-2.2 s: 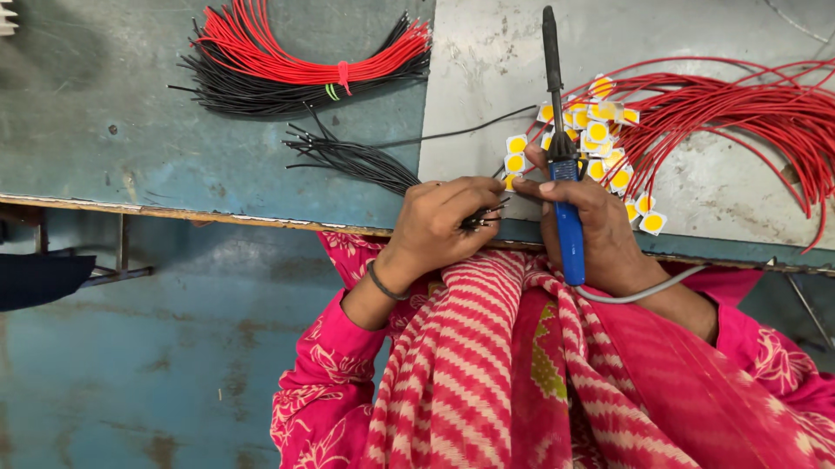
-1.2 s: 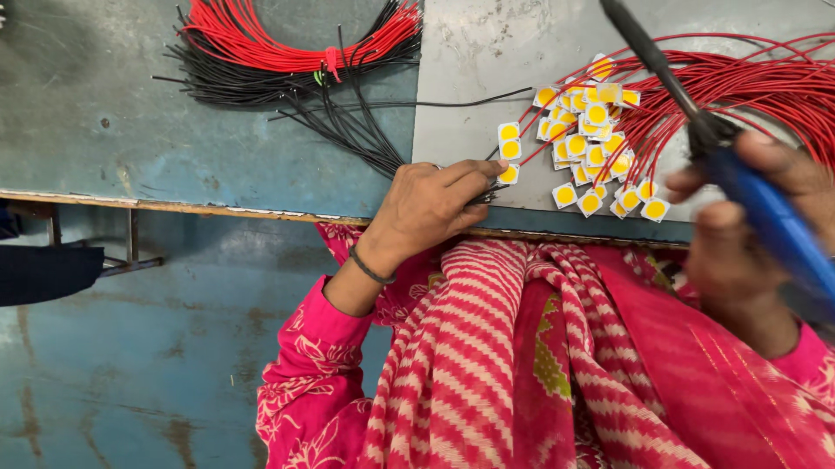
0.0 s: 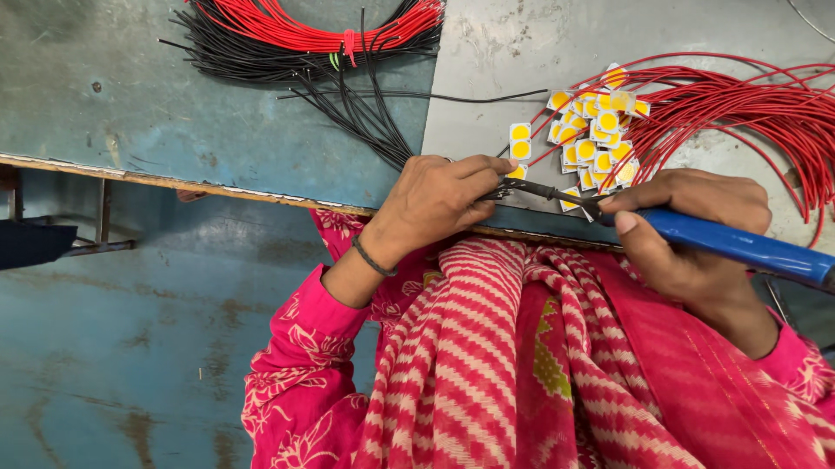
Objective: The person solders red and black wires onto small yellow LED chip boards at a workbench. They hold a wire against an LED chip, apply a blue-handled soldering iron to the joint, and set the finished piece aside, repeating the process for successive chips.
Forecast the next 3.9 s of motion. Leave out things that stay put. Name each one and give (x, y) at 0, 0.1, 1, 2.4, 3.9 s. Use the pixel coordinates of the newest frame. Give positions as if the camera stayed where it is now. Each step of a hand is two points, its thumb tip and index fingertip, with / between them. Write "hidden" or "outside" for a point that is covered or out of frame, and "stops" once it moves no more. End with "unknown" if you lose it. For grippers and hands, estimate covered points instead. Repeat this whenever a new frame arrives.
blue-handled soldering iron: (659, 223) (653, 225) (657, 228) (580, 201) (579, 188)
loose bunch of black wires: (381, 137) (381, 136) (384, 136) (363, 146) (383, 162)
yellow LED chip with wire: (517, 172) (517, 172) (518, 171) (512, 150) (512, 150)
yellow LED chip with wire: (570, 199) (570, 199) (570, 199) (542, 190) (528, 190)
left hand: (491, 201)/(492, 183) (492, 201)/(493, 181) (493, 203)/(500, 178) (474, 169)/(473, 151) (495, 230)/(493, 208)
right hand: (623, 211)/(619, 202) (614, 215)/(613, 207) (615, 213)/(622, 207) (568, 220)/(565, 216) (555, 213)/(565, 202)

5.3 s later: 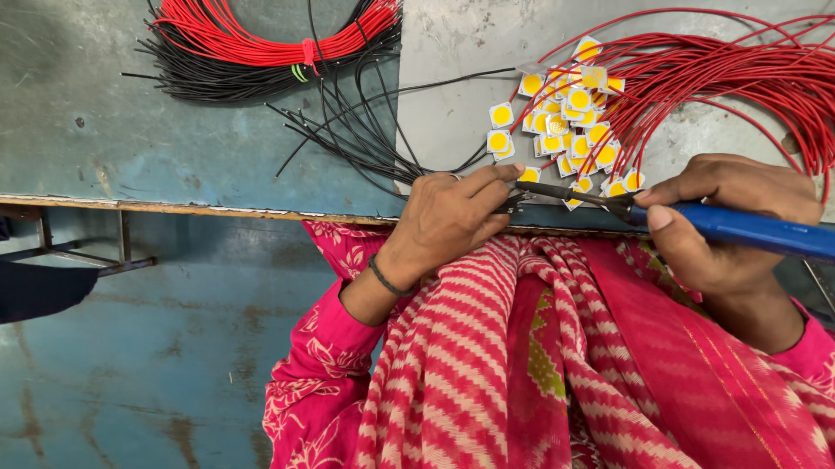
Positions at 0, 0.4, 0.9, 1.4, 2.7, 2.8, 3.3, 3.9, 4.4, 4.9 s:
blue-handled soldering iron: (678, 218) (673, 238) (677, 224) (671, 217) (671, 217) (666, 222) (708, 210) (594, 183) (581, 160) (573, 163)
loose bunch of black wires: (381, 159) (380, 157) (383, 158) (384, 155) (383, 154) (383, 154) (384, 154) (370, 164) (376, 176) (384, 168)
yellow LED chip with wire: (573, 199) (573, 199) (573, 199) (573, 199) (573, 199) (573, 199) (573, 199) (556, 193) (538, 187) (534, 193)
left hand: (505, 217)/(496, 199) (505, 215)/(499, 195) (508, 215)/(505, 193) (507, 212)/(506, 191) (507, 213)/(505, 191) (507, 213)/(505, 191) (507, 212)/(506, 187) (497, 186)/(491, 166) (492, 197)/(497, 181) (503, 216)/(506, 200)
right hand: (648, 203)/(655, 193) (634, 220)/(643, 216) (640, 208)/(648, 206) (638, 204)/(640, 198) (640, 208)/(641, 202) (634, 214)/(637, 205) (681, 207)/(683, 193) (580, 205)/(572, 198) (541, 192)/(561, 170) (537, 199)/(557, 173)

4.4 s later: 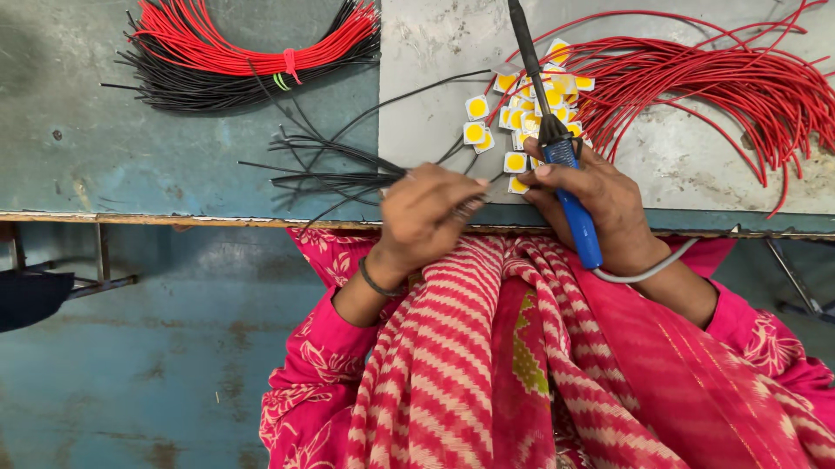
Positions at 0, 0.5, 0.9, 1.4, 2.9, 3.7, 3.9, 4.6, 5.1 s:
blue-handled soldering iron: (561, 159) (553, 162) (548, 164) (639, 175) (703, 230) (687, 242) (710, 241) (623, 176) (572, 177)
loose bunch of black wires: (359, 179) (367, 172) (368, 174) (372, 177) (381, 172) (383, 174) (384, 174) (372, 176) (361, 183)
yellow LED chip with wire: (519, 184) (516, 190) (516, 195) (516, 193) (523, 185) (524, 185) (523, 184) (521, 175) (511, 169)
yellow LED chip with wire: hidden hidden hidden (555, 184) (555, 184) (555, 184) (555, 184) (555, 184) (520, 198)
left hand: (476, 198)/(480, 181) (487, 218)/(490, 201) (487, 229)/(484, 212) (493, 230)/(485, 218) (508, 215)/(506, 207) (507, 219)/(509, 211) (508, 219)/(510, 209) (503, 212)/(502, 193) (488, 188)/(490, 171)
right hand: (524, 192)/(541, 168) (520, 199)/(538, 171) (520, 204)/(529, 177) (624, 204)/(649, 176) (668, 213)/(687, 208) (652, 231)/(667, 228) (679, 229)/(694, 223) (596, 196)/(595, 195) (532, 206)/(554, 193)

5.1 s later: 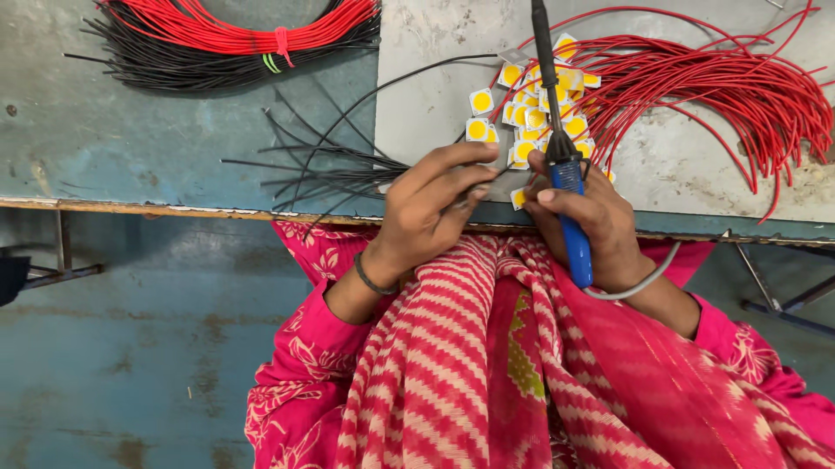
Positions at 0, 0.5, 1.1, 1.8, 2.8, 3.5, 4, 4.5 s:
blue-handled soldering iron: (566, 177) (566, 179) (566, 174) (738, 243) (659, 262) (665, 261) (684, 256) (712, 190)
left hand: (484, 186)/(487, 169) (471, 228)/(496, 208) (488, 243)/(483, 222) (491, 239)/(489, 218) (488, 228)/(486, 219) (493, 233)/(489, 218) (496, 237)/(492, 216) (489, 232)/(486, 214)
right hand: (525, 205)/(549, 193) (528, 208)/(546, 195) (524, 212)/(550, 189) (751, 245)/(753, 218) (623, 247)/(635, 246) (632, 245)/(641, 244) (662, 241)/(667, 233) (707, 229)/(721, 195)

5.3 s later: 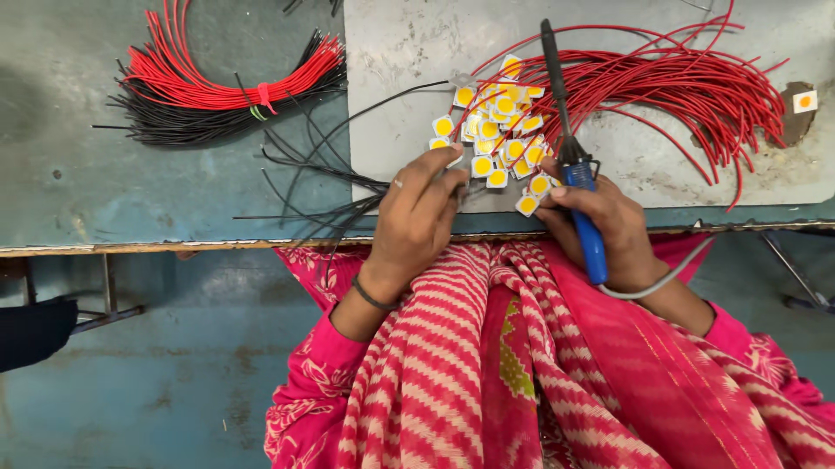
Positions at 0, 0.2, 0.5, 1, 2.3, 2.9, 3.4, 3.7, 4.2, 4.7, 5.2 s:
blue-handled soldering iron: (577, 179) (563, 177) (556, 183) (554, 184) (545, 198) (731, 179) (709, 212) (689, 210) (654, 235) (687, 211) (666, 218)
loose bunch of black wires: (346, 208) (358, 222) (364, 225) (352, 219) (360, 213) (368, 207) (384, 198) stops
yellow LED chip with wire: (527, 205) (515, 201) (513, 198) (511, 202) (499, 200) (507, 195) (521, 185) stops
left hand: (451, 193)/(459, 171) (462, 212)/(476, 194) (478, 227)/(497, 202) (472, 229)/(481, 206) (488, 239)/(472, 231) (489, 237)/(481, 227) (502, 227)/(502, 214) stops
right hand: (539, 215)/(562, 193) (525, 211)/(549, 188) (522, 209)/(538, 191) (521, 212)/(533, 197) (516, 211)/(527, 206) (702, 203)/(729, 176) (692, 203)/(697, 197) (654, 198)/(661, 186) (608, 229)/(619, 221) (652, 197)/(656, 187) (623, 210)/(632, 201)

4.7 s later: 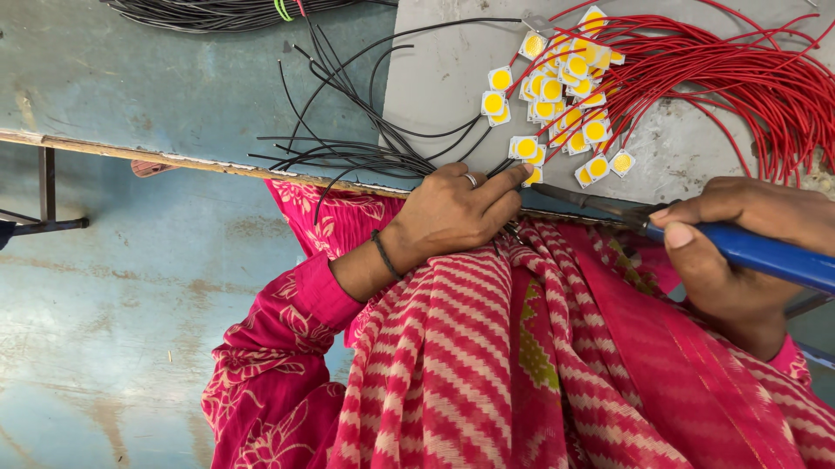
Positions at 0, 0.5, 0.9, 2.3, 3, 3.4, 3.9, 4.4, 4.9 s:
blue-handled soldering iron: (698, 237) (678, 241) (693, 237) (706, 235) (685, 159) (606, 124) (597, 134) (580, 149) (592, 148)
loose bunch of black wires: (382, 159) (382, 160) (383, 159) (383, 160) (348, 151) (340, 157) (325, 160) (325, 157) (361, 172)
yellow LED chip with wire: (532, 175) (532, 176) (531, 176) (530, 176) (500, 156) (500, 153) (500, 153) (500, 153) hidden
left hand: (507, 211)/(503, 200) (503, 211)/(500, 202) (503, 209)/(503, 199) (504, 208)/(504, 198) (473, 175)/(464, 173) (461, 143)/(447, 138) (426, 108)/(433, 93) (430, 124)/(432, 110) (470, 207)/(495, 184)
right hand: (668, 216)/(672, 206) (638, 224)/(647, 216) (656, 212)/(664, 209) (677, 213)/(682, 210) (665, 198)/(672, 172) (546, 166)/(585, 138) (533, 170)/(575, 150) (533, 177)/(565, 163) (534, 180)/(574, 158)

